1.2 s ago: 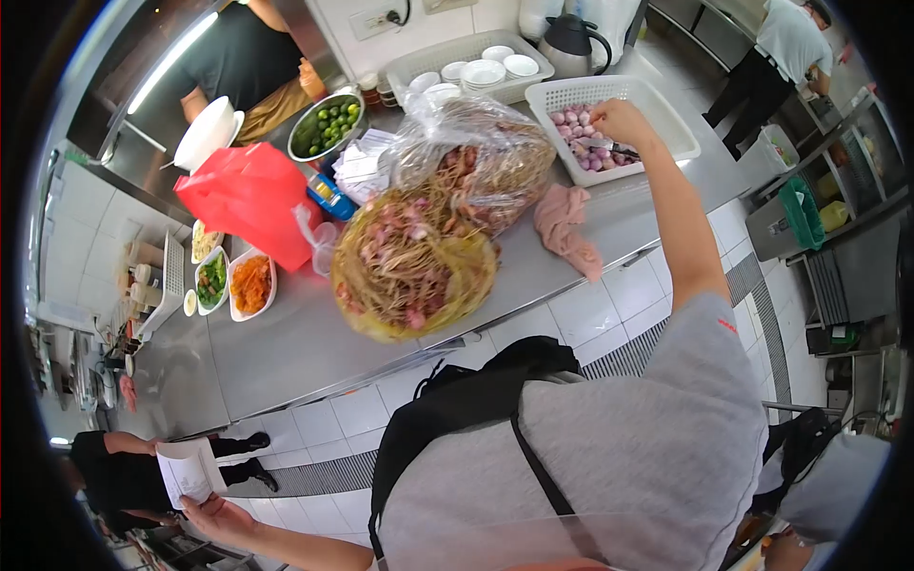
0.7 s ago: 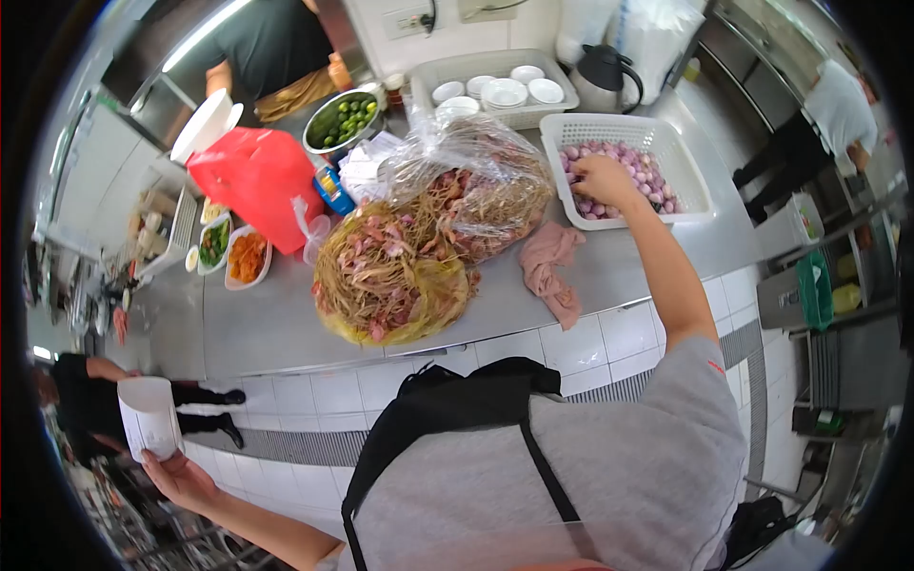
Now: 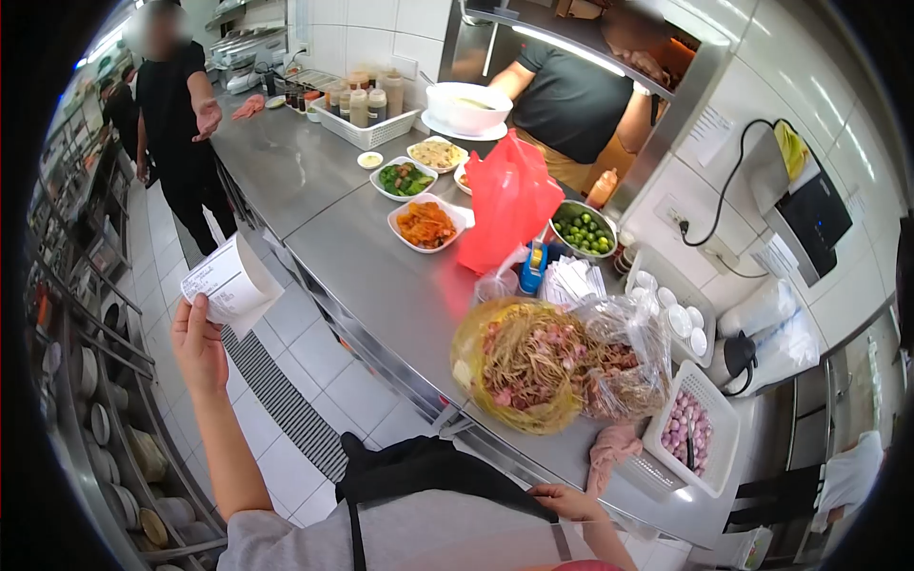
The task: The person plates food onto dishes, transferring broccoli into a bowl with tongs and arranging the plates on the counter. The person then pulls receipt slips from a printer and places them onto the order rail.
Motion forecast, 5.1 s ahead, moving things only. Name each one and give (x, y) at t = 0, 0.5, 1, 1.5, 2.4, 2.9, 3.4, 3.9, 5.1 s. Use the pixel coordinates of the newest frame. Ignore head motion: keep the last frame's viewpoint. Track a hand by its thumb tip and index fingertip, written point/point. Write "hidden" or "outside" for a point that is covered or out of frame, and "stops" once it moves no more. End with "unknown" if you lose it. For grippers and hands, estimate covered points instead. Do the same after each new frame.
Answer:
white printed receipt slip: (226, 285) (195, 224) (186, 216) (228, 183) (231, 133) (234, 133) (235, 140) (251, 148) (250, 148)
white printed receipt slip: hidden hidden hidden hidden (242, 156) (241, 158) (232, 164) (249, 163) (270, 103)
bunch of black metal clips: hidden hidden (363, 409) (282, 334) (260, 177) (257, 177) (243, 180) (252, 184) (264, 150)
small crumpled clear plastic bag: hidden hidden hidden hidden (261, 182) (261, 179) (242, 184) (242, 188) (262, 137)
left hand: (194, 296)/(201, 277) (176, 229)/(184, 222) (173, 218)/(181, 212) (218, 180)/(224, 171) (226, 129)/(237, 127) (229, 129)/(234, 128) (230, 134)/(234, 135) (247, 140)/(248, 143) (244, 150)/(255, 152)
right hand: (532, 497)/(524, 494) (412, 463)/(414, 460) (350, 400)/(353, 398) (280, 320)/(281, 315) (251, 157)/(252, 163) (250, 159)/(251, 166) (239, 164)/(239, 169) (251, 163)/(251, 169) (271, 108)/(270, 112)

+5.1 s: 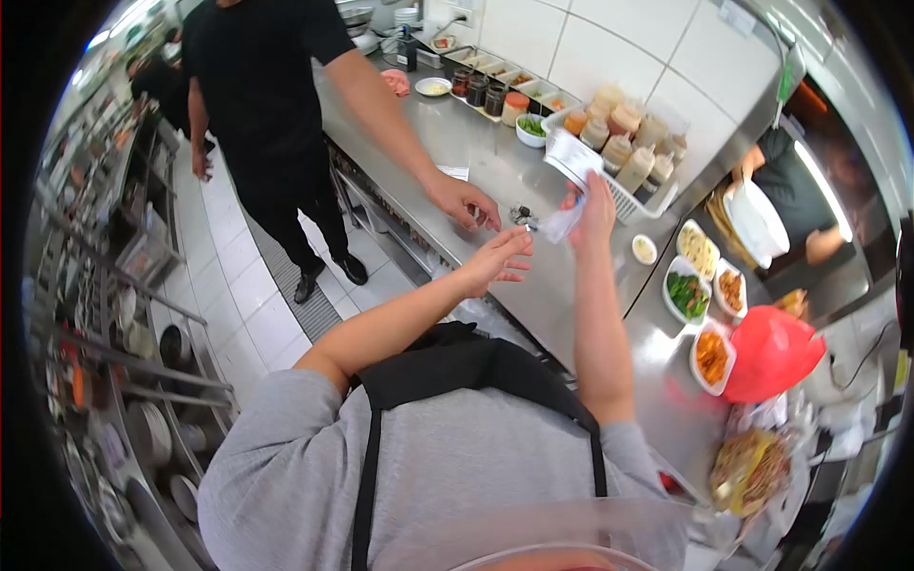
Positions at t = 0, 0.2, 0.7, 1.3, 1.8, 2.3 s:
white printed receipt slip: (453, 174) (453, 174) (453, 174) (453, 174) (450, 176) (373, 65)
white printed receipt slip: (573, 158) (583, 209) (563, 262) (390, 254) outside outside
small crumpled clear plastic bag: (560, 223) (566, 262) (451, 308) (335, 251) (412, 188) (350, 94)
left hand: (528, 242)/(530, 236) (559, 254)/(557, 240) (452, 291)/(452, 285) (359, 248)/(360, 251) (446, 160)/(434, 174) (363, 72)/(361, 79)
right hand: (583, 174)/(573, 176) (607, 225)/(598, 225) (583, 282)/(596, 252) (420, 239)/(419, 230) outside outside

